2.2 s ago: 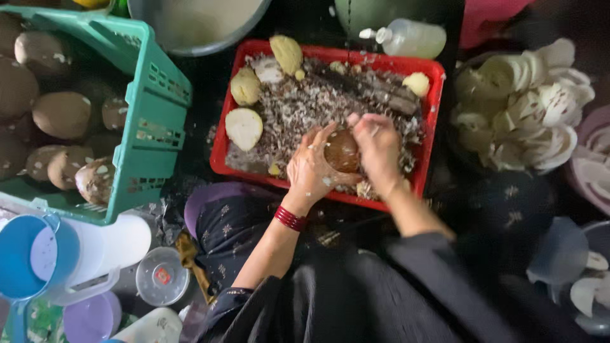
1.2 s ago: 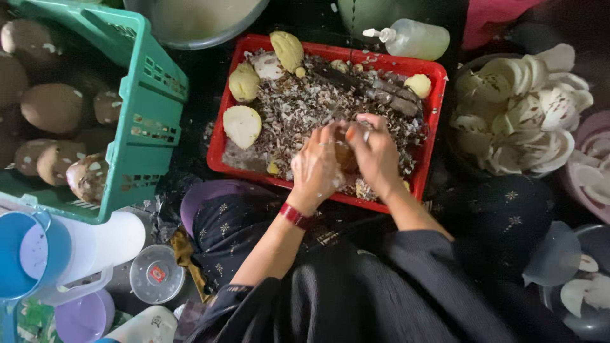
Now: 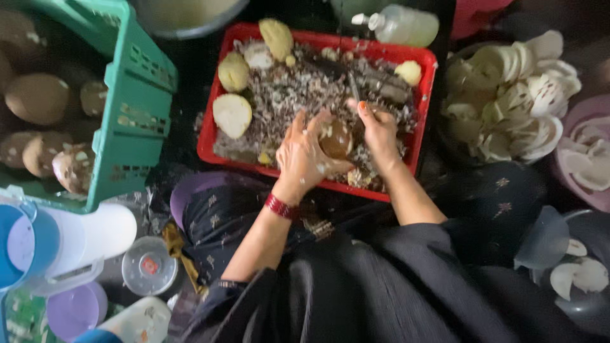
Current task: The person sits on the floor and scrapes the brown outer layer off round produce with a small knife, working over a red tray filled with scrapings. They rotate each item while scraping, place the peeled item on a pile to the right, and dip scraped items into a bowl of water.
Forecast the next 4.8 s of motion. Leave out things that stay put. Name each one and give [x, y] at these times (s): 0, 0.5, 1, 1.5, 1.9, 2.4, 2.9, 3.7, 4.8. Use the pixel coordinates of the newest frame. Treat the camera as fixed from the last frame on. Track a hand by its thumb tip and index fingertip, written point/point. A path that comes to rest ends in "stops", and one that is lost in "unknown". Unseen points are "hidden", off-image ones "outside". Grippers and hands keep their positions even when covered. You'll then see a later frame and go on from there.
small dark-handled peeling knife: [355, 92] [305, 144] [330, 123] [338, 113] [344, 104] [350, 101] [355, 96] [345, 96] [316, 131]
left hand: [346, 166]/[328, 117] [341, 153]/[333, 115] [337, 157]/[325, 121] [343, 159]/[333, 116] [341, 165]/[326, 116] [332, 161]/[331, 107] [338, 156]/[325, 114] [342, 158]/[324, 116] [341, 146]/[323, 112]
right hand: [354, 115]/[346, 113] [330, 130]/[334, 122] [339, 127]/[340, 119] [341, 119]/[339, 121] [338, 117]/[339, 118] [356, 108]/[349, 111] [358, 109]/[350, 107] [345, 117]/[344, 107] [337, 132]/[341, 128]

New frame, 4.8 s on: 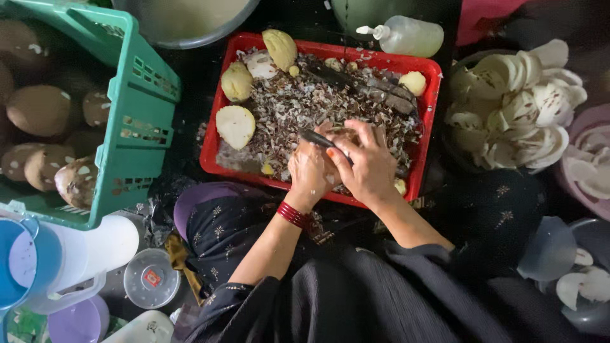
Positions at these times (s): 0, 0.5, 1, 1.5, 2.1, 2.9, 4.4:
small dark-handled peeling knife: [320, 141] [368, 112] [333, 117] [339, 124] [360, 100] [320, 134] [330, 125]
left hand: [345, 155]/[327, 121] [336, 169]/[328, 125] [345, 165]/[325, 126] [334, 162]/[324, 132] [350, 171]/[317, 120] [340, 162]/[329, 125] [335, 155]/[328, 120]
right hand: [342, 142]/[345, 138] [356, 125]/[355, 130] [343, 132]/[344, 124] [345, 127]/[338, 125] [364, 117]/[357, 119] [345, 123]/[348, 127] [338, 123]/[335, 115]

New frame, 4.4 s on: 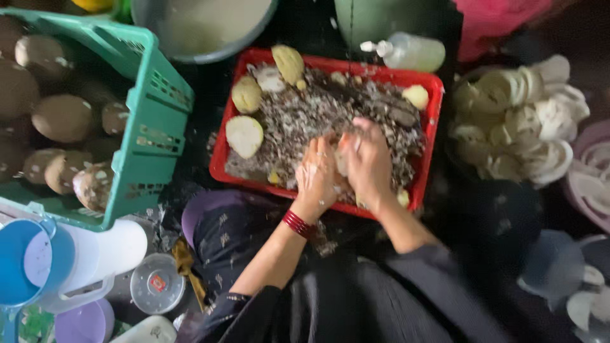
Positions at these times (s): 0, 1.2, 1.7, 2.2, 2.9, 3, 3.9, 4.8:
coconut being peeled: [339, 159] [344, 151] [350, 155] [352, 161] [343, 157] [336, 152] [349, 163] [345, 163]
small dark-handled peeling knife: [335, 137] hidden hidden [357, 118] [343, 120] [320, 149] hidden [347, 129]
left hand: [340, 167]/[334, 133] [348, 173]/[334, 131] [346, 170]/[340, 130] [347, 164]/[345, 128] [354, 173]/[329, 131] [345, 166]/[330, 131] [340, 175]/[335, 137] [354, 185]/[334, 137]
right hand: [344, 135]/[341, 127] [355, 126]/[360, 127] [353, 123]/[350, 129] [358, 136]/[348, 131] [350, 136]/[342, 136] [345, 142]/[343, 136] [352, 137]/[345, 137] [350, 148]/[348, 145]

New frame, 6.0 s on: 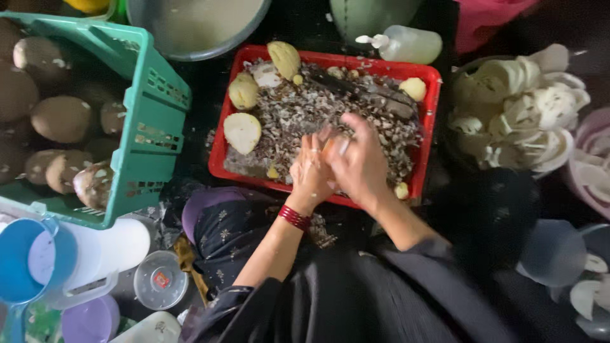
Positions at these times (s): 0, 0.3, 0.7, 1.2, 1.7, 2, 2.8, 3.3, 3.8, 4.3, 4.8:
coconut being peeled: [330, 155] [342, 156] [336, 157] [346, 157] [335, 150] [334, 158] [335, 153] [333, 160] [347, 154] [338, 152] [343, 156]
small dark-handled peeling knife: [326, 133] [330, 132] [334, 130] [331, 131] [328, 132] [323, 136] [323, 139] [322, 141] [326, 132] [331, 122] [341, 120]
left hand: [346, 176]/[325, 131] [334, 176]/[333, 129] [346, 178]/[328, 135] [343, 179]/[339, 130] [350, 167]/[328, 136] [344, 159]/[330, 133] [350, 169]/[327, 131] [353, 166]/[342, 131] [339, 169]/[333, 129] [350, 178]/[325, 134] [351, 175]/[330, 134]
right hand: [336, 133]/[336, 140] [344, 122]/[338, 127] [342, 134]/[345, 132] [346, 126]/[344, 125] [337, 133]/[336, 129] [338, 137]/[340, 133] [349, 129]/[348, 137] [337, 145]/[339, 135] [350, 132]/[345, 138] [337, 131]/[344, 133] [340, 132]/[338, 133]

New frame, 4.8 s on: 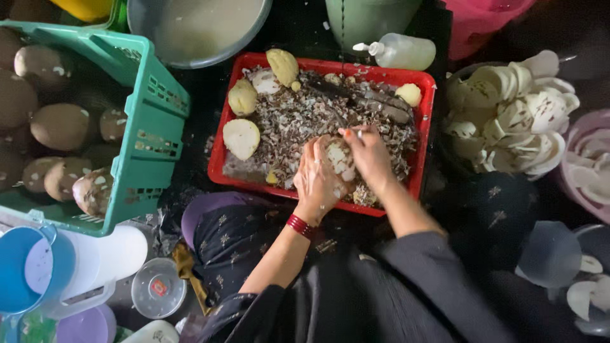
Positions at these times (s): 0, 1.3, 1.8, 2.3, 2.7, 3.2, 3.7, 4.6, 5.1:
coconut being peeled: [340, 160] [326, 159] [340, 156] [331, 157] [343, 159] [342, 159] [337, 161] [338, 161] [332, 159]
small dark-handled peeling knife: [338, 125] [316, 149] [333, 138] [348, 128] [359, 120] hidden hidden [348, 125] [345, 129]
left hand: [349, 179]/[327, 139] [345, 165]/[329, 134] [341, 174]/[331, 134] [346, 167]/[328, 133] [351, 180]/[341, 138] [353, 182]/[331, 141] [348, 180]/[326, 142] [356, 188]/[318, 136] [352, 178]/[323, 140]
right hand: [337, 136]/[335, 138] [326, 143]/[330, 140] [344, 138]/[343, 144] [332, 146]/[334, 144] [363, 133]/[350, 134] [349, 135]/[337, 140] [345, 139]/[341, 136] [355, 137]/[348, 134] [345, 148]/[348, 155]

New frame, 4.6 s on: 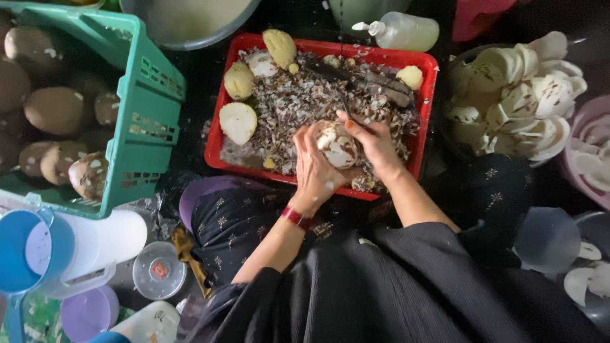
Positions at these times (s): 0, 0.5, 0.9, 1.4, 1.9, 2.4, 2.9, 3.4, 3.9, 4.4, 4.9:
coconut being peeled: [337, 146] [332, 144] [330, 142] [327, 147] [328, 140] [330, 141] [328, 139] [335, 145] [284, 106] [286, 98] [291, 105]
small dark-handled peeling knife: [348, 109] [344, 113] [347, 111] [350, 108] [354, 106] [337, 101] [369, 89] [355, 109] hidden hidden hidden
long-bladed knife: [375, 77] [375, 77] [375, 77] [375, 77] [375, 77] [375, 77] [375, 77] [375, 77] [362, 72] [305, 101] [308, 121]
left hand: [355, 173]/[317, 119] [352, 164]/[323, 124] [347, 154]/[319, 118] [340, 174]/[304, 125] [345, 161]/[315, 122] [344, 162]/[319, 123] [343, 159]/[308, 119] [346, 168]/[320, 126] [254, 114]/[279, 96] [252, 91]/[279, 78] [258, 94]/[282, 83]
right hand: [355, 121]/[348, 118] [345, 132]/[348, 140] [330, 123]/[332, 121] [348, 123]/[339, 123] [356, 111]/[347, 110] [339, 113]/[336, 120] [367, 103]/[361, 103] [355, 116]/[358, 111] [368, 89]/[377, 86] [334, 131]/[334, 135] [323, 138]/[329, 135]

